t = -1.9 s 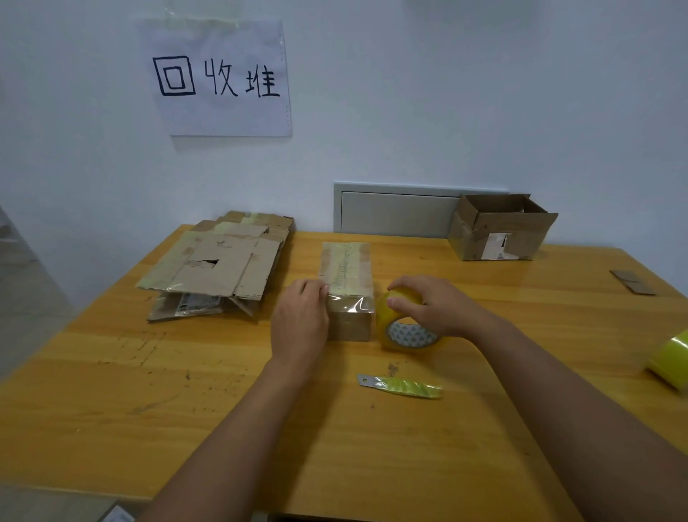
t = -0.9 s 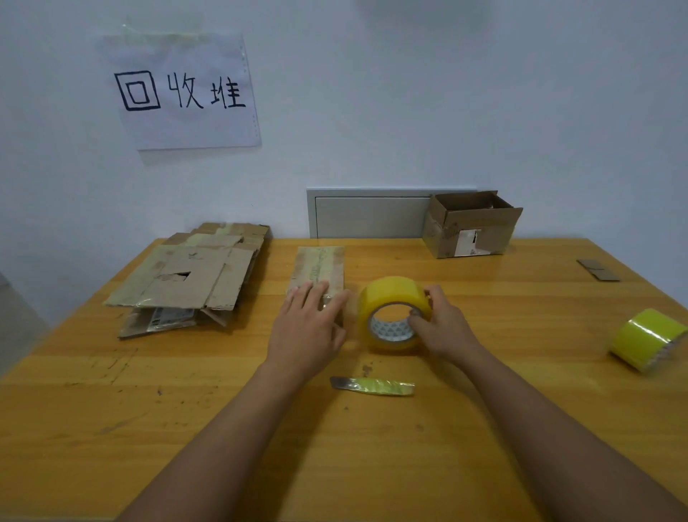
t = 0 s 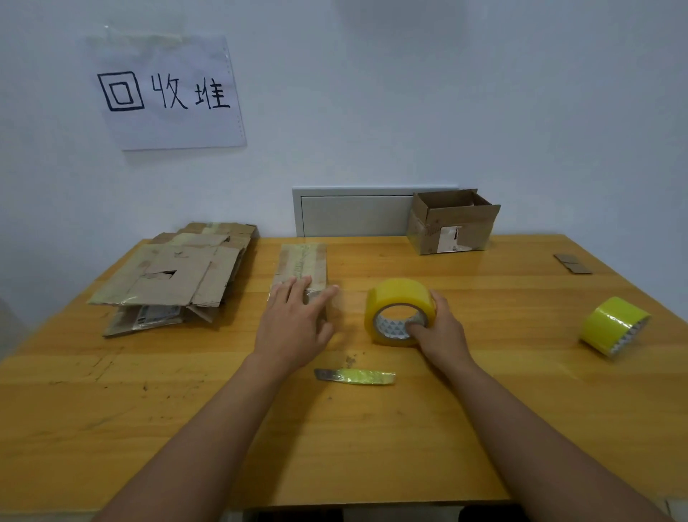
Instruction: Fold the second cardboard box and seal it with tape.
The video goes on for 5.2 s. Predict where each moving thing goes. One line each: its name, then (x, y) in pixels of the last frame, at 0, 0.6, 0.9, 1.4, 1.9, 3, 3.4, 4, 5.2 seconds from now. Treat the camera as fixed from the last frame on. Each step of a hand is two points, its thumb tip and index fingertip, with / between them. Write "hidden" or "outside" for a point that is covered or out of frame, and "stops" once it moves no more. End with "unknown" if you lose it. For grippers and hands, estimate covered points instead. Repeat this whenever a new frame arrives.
large amber packing tape roll: (399, 312) (429, 310) (439, 308) (432, 307) stops
blade with yellow taped handle: (355, 377) (355, 377) (355, 377) (355, 377) (366, 336) (355, 310) (356, 312) (354, 324) (355, 382)
left hand: (326, 320)/(330, 285) (329, 319)/(330, 287) (324, 316)/(330, 280) (321, 316)/(320, 276) (308, 314)/(318, 279) (312, 294)/(310, 280) (312, 293)/(310, 281) (311, 293)/(310, 282) (301, 306)/(311, 279)
right hand: (408, 324)/(427, 290) (442, 316)/(458, 296) (455, 316)/(472, 292) (376, 345)/(375, 332) (373, 336)/(379, 335) (352, 311)/(349, 297) (351, 313)/(348, 301) (354, 324)/(343, 316) (353, 345)/(357, 324)

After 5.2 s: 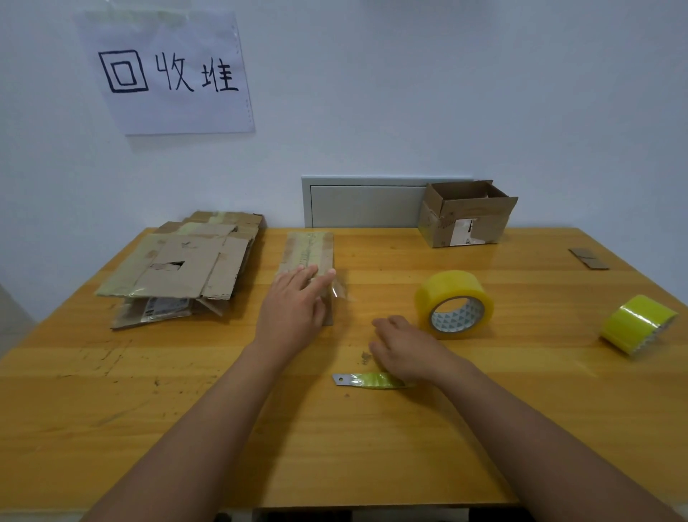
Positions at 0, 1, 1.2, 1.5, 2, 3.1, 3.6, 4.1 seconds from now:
small narrow cardboard box with white label: (306, 274) (308, 276) (308, 276) (319, 286) (325, 298) stops
left hand: (316, 300)/(326, 272) (310, 304)/(316, 274) (311, 305)/(307, 264) (313, 305)/(295, 268) (313, 302)/(308, 297) (315, 313)/(314, 294) (350, 310)/(332, 299) (338, 311)/(333, 293)
right hand: (369, 342)/(373, 320) (336, 296)/(334, 292) (341, 299)/(330, 279) (344, 300)/(341, 276) (341, 305)/(339, 293) (354, 326)/(338, 291) (355, 329)/(358, 319) (354, 328)/(342, 324)

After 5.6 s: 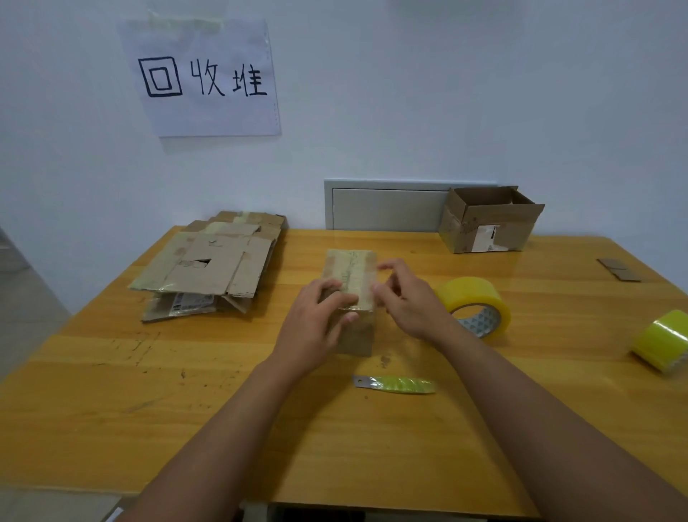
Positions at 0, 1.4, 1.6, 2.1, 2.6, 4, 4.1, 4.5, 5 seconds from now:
small narrow cardboard box with white label: (349, 299) (337, 300) (334, 296) (338, 295) (339, 295) (341, 294) (340, 294) (347, 253) (370, 218)
left hand: (355, 315)/(352, 299) (320, 281)/(297, 268) (340, 287)/(326, 282) (345, 304)/(329, 279) (344, 305)/(331, 281) (342, 299)/(329, 278) (340, 298)/(328, 278) (339, 262)/(296, 234) (335, 226)/(311, 223)
right hand: (370, 286)/(369, 271) (369, 303)/(371, 288) (360, 307)/(367, 291) (367, 303)/(366, 284) (373, 295)/(365, 285) (381, 292)/(373, 277) (382, 289)/(374, 276) (383, 271)/(381, 262) (408, 252)/(417, 214)

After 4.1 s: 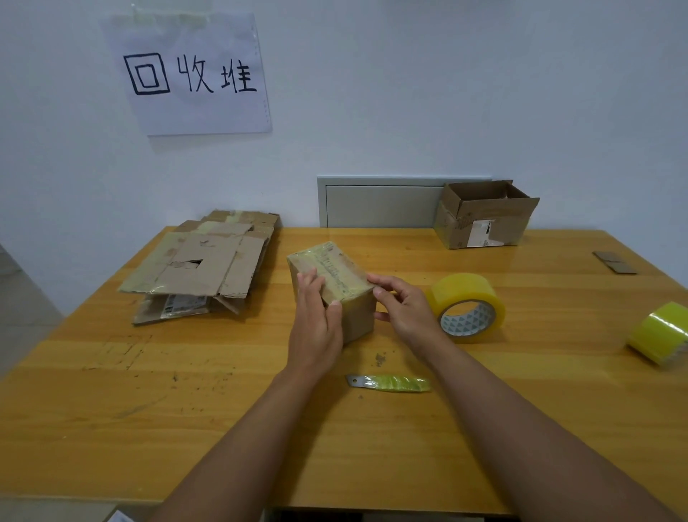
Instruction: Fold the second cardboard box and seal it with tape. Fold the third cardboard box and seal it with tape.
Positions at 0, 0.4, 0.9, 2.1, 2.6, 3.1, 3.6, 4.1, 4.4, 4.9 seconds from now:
small narrow cardboard box with white label: (332, 293) (337, 251) (356, 217) (356, 256) (410, 202) (416, 235) (416, 215) stops
left hand: (333, 297)/(321, 277) (330, 260)/(286, 233) (324, 224)/(302, 222) (313, 249)/(313, 254) (350, 180)/(369, 201) (402, 247)/(387, 230) (404, 226)/(386, 213) (406, 226)/(386, 215) (364, 257)/(349, 237) (242, 300)/(238, 268)
right hand: (375, 286)/(367, 273) (375, 269)/(373, 260) (399, 249)/(408, 210) (403, 253)/(404, 234) (468, 182)/(449, 186) (441, 252)/(445, 231) (458, 283)/(464, 268) (461, 280)/(465, 269) (461, 249)/(467, 239) (283, 322)/(288, 288)

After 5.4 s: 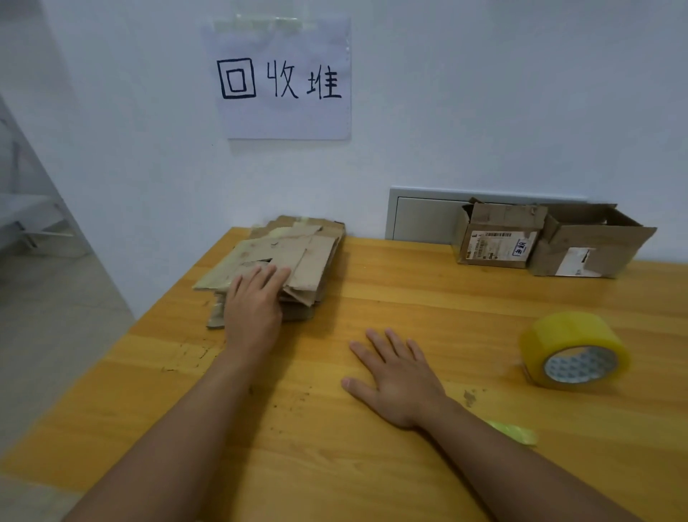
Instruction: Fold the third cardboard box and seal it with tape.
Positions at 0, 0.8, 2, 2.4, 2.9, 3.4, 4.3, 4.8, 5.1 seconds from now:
cardboard box with triangular hole: (265, 264) (359, 285) (394, 300) (388, 280) (381, 305) (383, 308) (388, 319) (390, 325) (393, 330)
left hand: (270, 296)/(282, 267) (300, 274)/(292, 257) (334, 275)/(343, 269) (313, 294)/(332, 300) (332, 293)/(321, 282) (346, 305)/(341, 307) (351, 304)/(323, 274) (364, 299)/(373, 267) (401, 317)/(383, 279)
right hand: (346, 379)/(353, 339) (432, 290)/(465, 244) (497, 279)/(458, 280) (489, 282)/(474, 265) (446, 321)/(458, 272) (451, 303)/(436, 278) (434, 305)/(460, 253) (435, 305)/(437, 274) (429, 327)/(430, 280)

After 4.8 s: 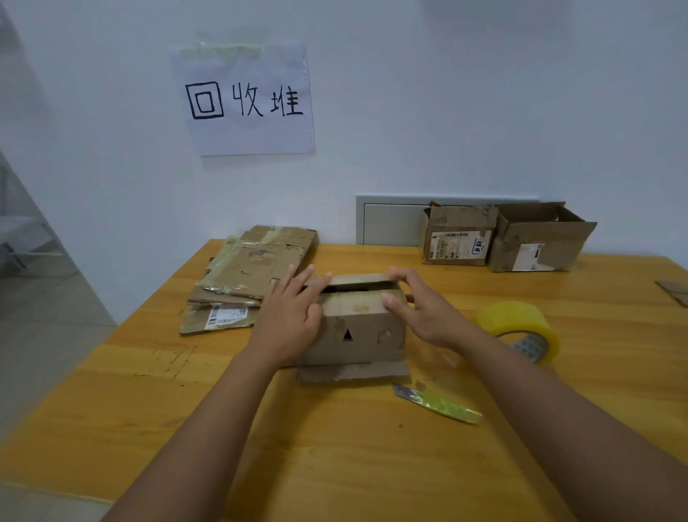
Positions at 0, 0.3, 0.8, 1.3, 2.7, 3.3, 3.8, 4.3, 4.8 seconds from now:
large amber packing tape roll: (517, 334) (517, 334) (517, 334) (518, 341) (513, 265) (448, 265) (446, 264) (436, 266) (415, 264)
cardboard box with triangular hole: (348, 323) (350, 327) (349, 325) (353, 325) (371, 319) (408, 324) stops
left hand: (315, 298)/(327, 270) (347, 313)/(337, 280) (375, 320)/(363, 288) (379, 318)/(366, 289) (383, 323)/(371, 281) (387, 246)/(392, 282) (377, 258)/(386, 274) (345, 263)/(349, 271) (333, 284)/(338, 292)
right hand: (383, 302)/(386, 274) (376, 322)/(380, 279) (425, 296)/(431, 260) (468, 351)/(479, 313) (476, 271)/(476, 221) (431, 250)/(439, 227) (446, 268)/(458, 229) (451, 267)/(456, 233) (424, 278)/(442, 254)

